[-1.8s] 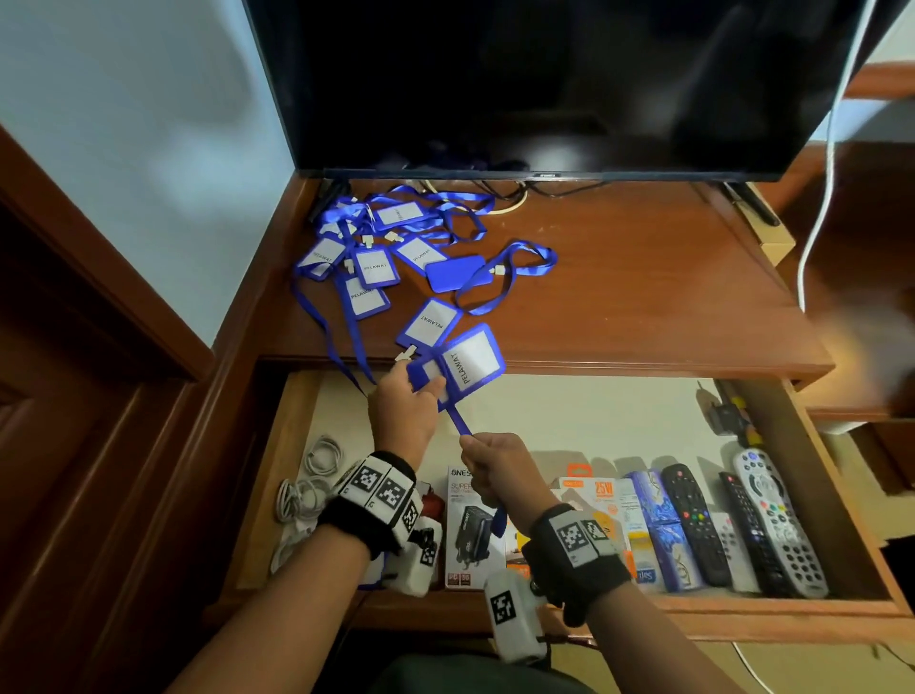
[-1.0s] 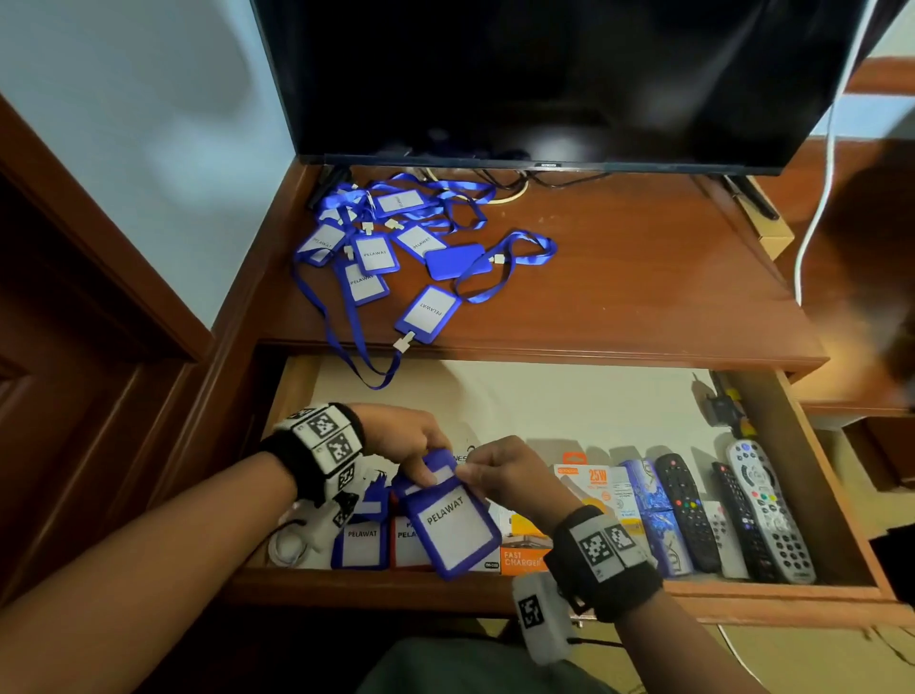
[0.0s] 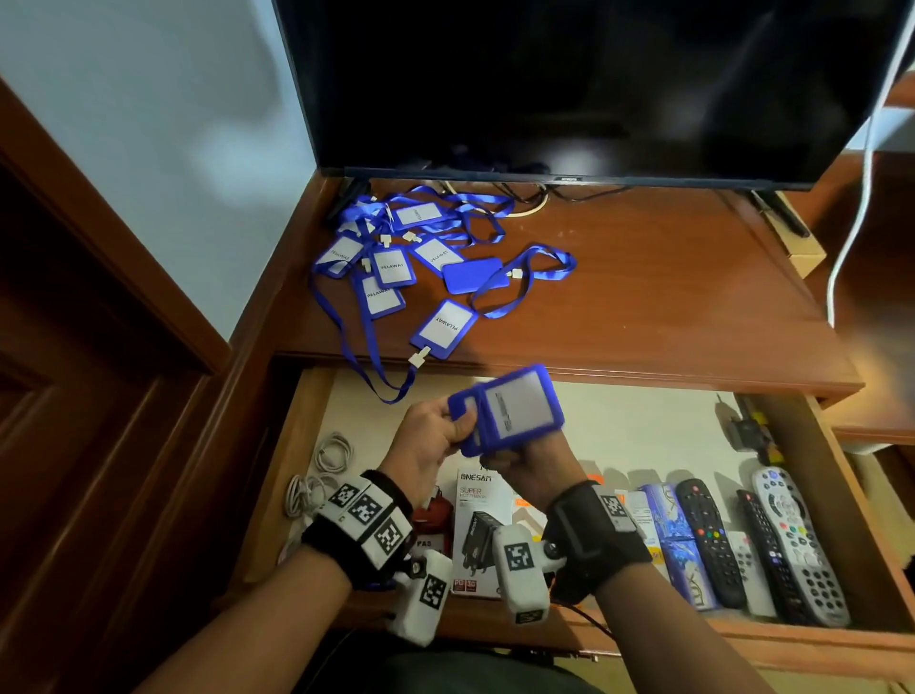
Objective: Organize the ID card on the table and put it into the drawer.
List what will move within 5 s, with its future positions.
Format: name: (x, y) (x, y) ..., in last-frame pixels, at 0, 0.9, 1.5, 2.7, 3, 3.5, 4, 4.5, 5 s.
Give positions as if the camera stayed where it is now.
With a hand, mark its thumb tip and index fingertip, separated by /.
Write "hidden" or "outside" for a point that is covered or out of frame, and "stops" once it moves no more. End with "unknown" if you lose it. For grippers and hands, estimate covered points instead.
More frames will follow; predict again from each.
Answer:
blue ID card holder with lanyard: (512, 409) (414, 404) (388, 529) (425, 549) stops
blue ID card holder with lanyard: (445, 328) (445, 328) (448, 322) (481, 358) (524, 375) (580, 448) (646, 507) (606, 490) (539, 515)
left hand: (475, 410)/(485, 394) (393, 420)/(399, 409) (395, 510)/(401, 500) (477, 383)/(455, 356) (522, 376)/(510, 388) (543, 371)/(519, 392) (420, 333)/(415, 335) (523, 399)/(527, 408) (539, 465)/(549, 455)
right hand: (493, 413)/(498, 423) (451, 422)/(438, 433) (450, 403)/(426, 341) (476, 353)/(506, 369) (526, 360)/(554, 363) (572, 439)/(581, 414) (615, 443)/(610, 456) (605, 430)/(590, 451) (543, 449)/(546, 451)

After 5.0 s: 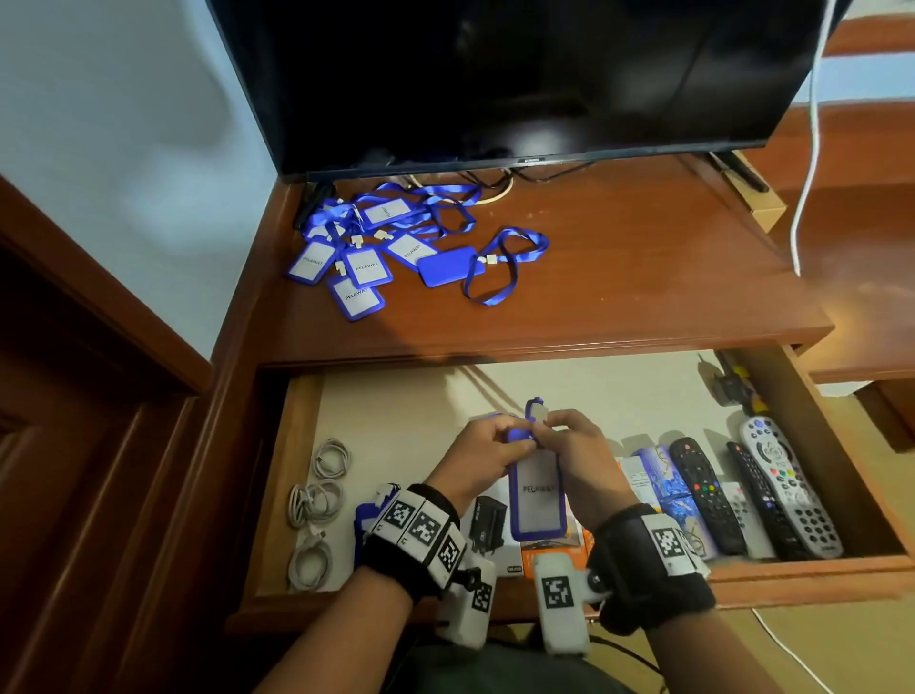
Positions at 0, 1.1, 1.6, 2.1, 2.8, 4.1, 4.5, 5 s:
blue ID card holder with lanyard: (538, 489) (478, 434) (499, 416) (512, 425) (486, 406) (479, 304) outside outside
left hand: (531, 441)/(540, 431) (464, 392)/(471, 379) (464, 408)/(450, 377) (477, 428)/(459, 414) (451, 407)/(459, 401) (440, 306)/(456, 308) outside (413, 44)/(389, 73)
right hand: (534, 426)/(537, 427) (477, 425)/(482, 407) (512, 411)/(508, 422) (528, 401)/(515, 405) (506, 406)/(506, 433) (496, 325)/(481, 301) (468, 16)/(463, 34) (436, 107)/(449, 163)

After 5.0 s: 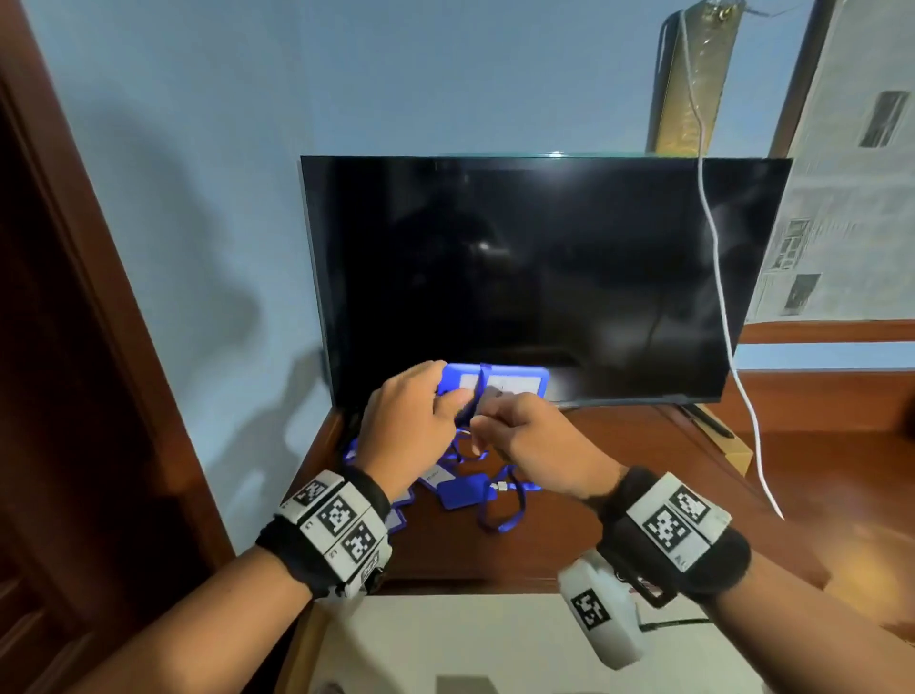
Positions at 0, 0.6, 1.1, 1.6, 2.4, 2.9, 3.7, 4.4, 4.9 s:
blue ID card holder with lanyard: (496, 386) (518, 532) (459, 485) (344, 489) (372, 587) outside outside hidden hidden
blue ID card holder with lanyard: (465, 491) (465, 491) (465, 491) (465, 491) (465, 491) (459, 489) (461, 444) (483, 291) (523, 252)
left hand: (461, 386)/(445, 394) (483, 493)/(492, 496) (423, 453)/(442, 443) (329, 472)/(352, 461) (362, 576)/(349, 595) (384, 677)/(372, 684) (400, 632)/(404, 616) (476, 328)/(469, 305) (504, 280)/(498, 271)
right hand: (472, 417)/(479, 449) (493, 449)/(509, 479) (446, 477)/(454, 480) (346, 502)/(351, 516) (439, 514)/(449, 498) (448, 512)/(460, 497) (458, 445)/(461, 449) (493, 282)/(482, 288) (534, 235)/(544, 232)

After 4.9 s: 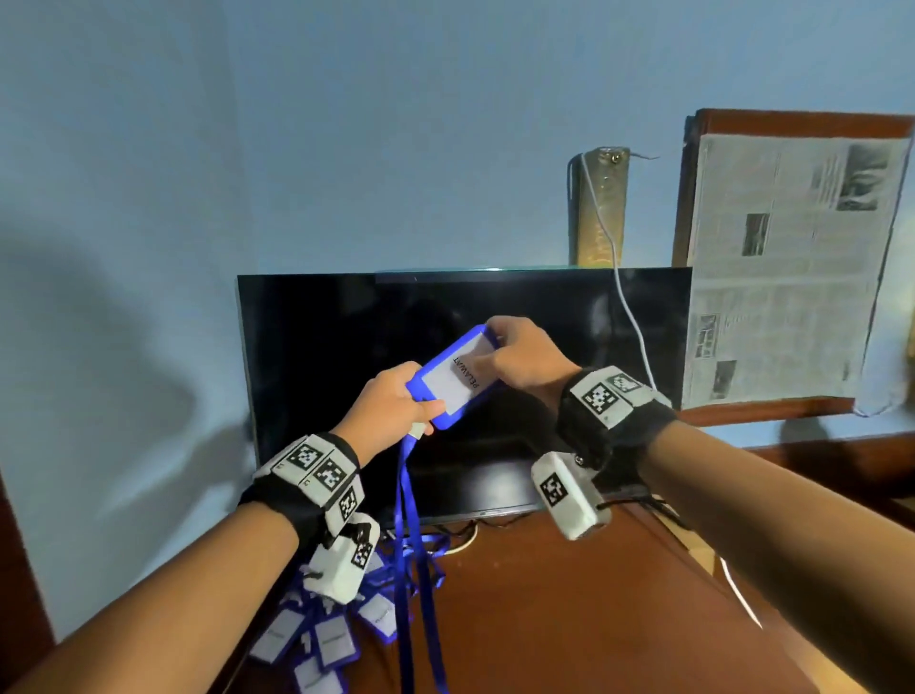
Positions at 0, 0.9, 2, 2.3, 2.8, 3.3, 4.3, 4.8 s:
blue ID card holder with lanyard: (457, 376) (467, 448) (433, 513) (438, 527) (441, 481) (438, 505) (423, 495) (387, 436)
left hand: (441, 405)/(434, 396) (423, 417)/(410, 391) (429, 461)/(430, 435) (445, 472)/(450, 445) (423, 438)/(429, 408) (412, 491)/(427, 457) (397, 491)/(399, 489) (361, 444)/(360, 438)
right hand: (467, 361)/(476, 358) (449, 417)/(453, 433) (444, 463)/(451, 460) (438, 462)/(454, 438) (421, 505)/(418, 503) (436, 529)/(431, 519) (443, 520)/(439, 534) (464, 492)/(472, 526)

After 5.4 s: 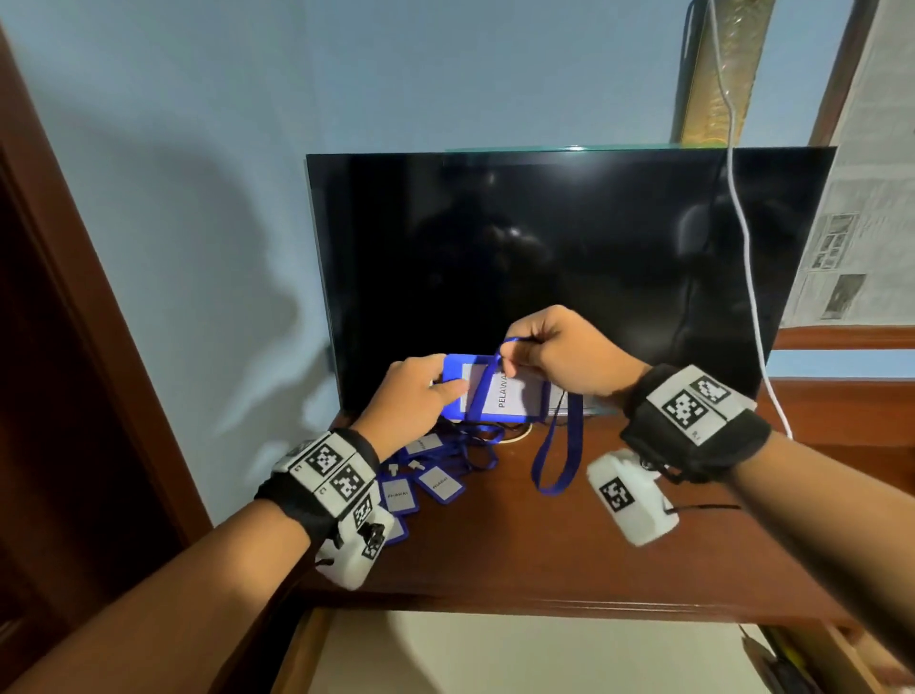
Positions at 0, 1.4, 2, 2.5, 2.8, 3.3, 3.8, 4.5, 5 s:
blue ID card holder with lanyard: (496, 389) (480, 370) (519, 443) (500, 458) (427, 564) outside outside outside outside
blue ID card holder with lanyard: (392, 529) (392, 529) (392, 529) (392, 529) (392, 529) (392, 529) (387, 533) (440, 545) (471, 470)
left hand: (463, 381)/(457, 376) (462, 362)/(463, 369) (473, 416)/(488, 407) (458, 464)/(467, 451) (385, 560)/(394, 547) outside outside (410, 614)/(414, 573) (429, 494)/(428, 487)
right hand: (513, 351)/(512, 373) (477, 363)/(506, 393) (505, 420)/(508, 434) (476, 510)/(476, 509) (426, 580)/(428, 592) (390, 560)/(395, 542) (385, 610)/(395, 538) (456, 563)/(461, 566) (494, 474)/(500, 481)

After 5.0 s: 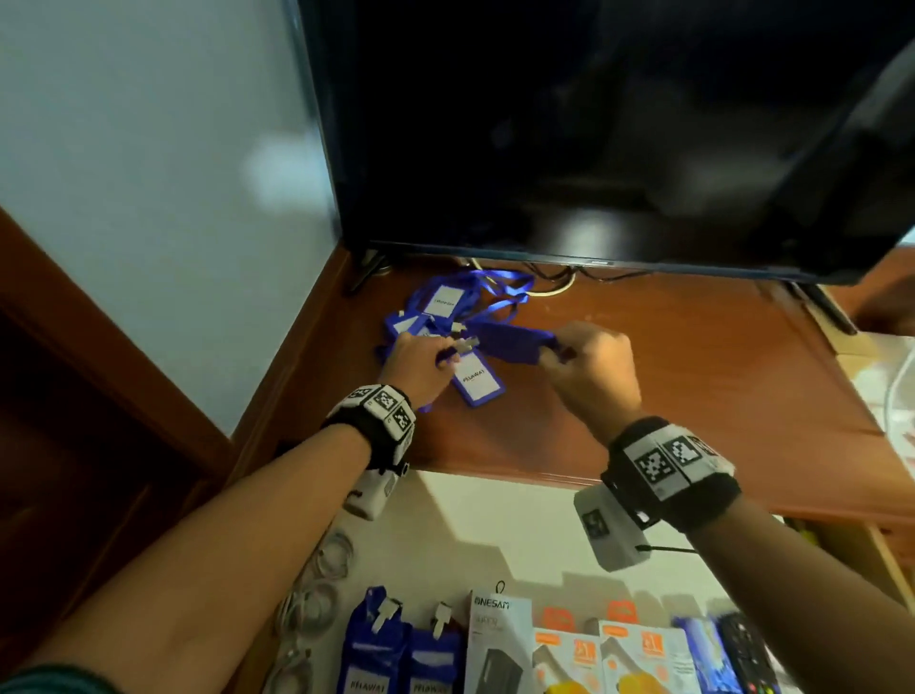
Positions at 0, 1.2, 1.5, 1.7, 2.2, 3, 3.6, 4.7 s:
blue ID card holder with lanyard: (512, 342) (732, 360) (707, 363) (708, 324) (642, 315) (576, 392) (513, 318) (501, 500)
tangled bunch of blue ID cards and lanyards: (449, 332) (460, 363) (487, 373) (498, 376) (462, 380) stops
left hand: (451, 358)/(450, 349) (397, 306)/(410, 291) (488, 344)/(507, 323) (554, 332)/(566, 312) (663, 313)/(677, 309) (626, 411)/(630, 317) (489, 290)/(490, 261) (447, 534)/(455, 505)
right hand: (545, 352)/(552, 363) (759, 384)/(751, 370) (736, 376)/(729, 355) (754, 337)/(741, 309) (710, 394)/(672, 345) (587, 364)/(583, 316) (537, 384)/(530, 439) (568, 559)/(549, 526)

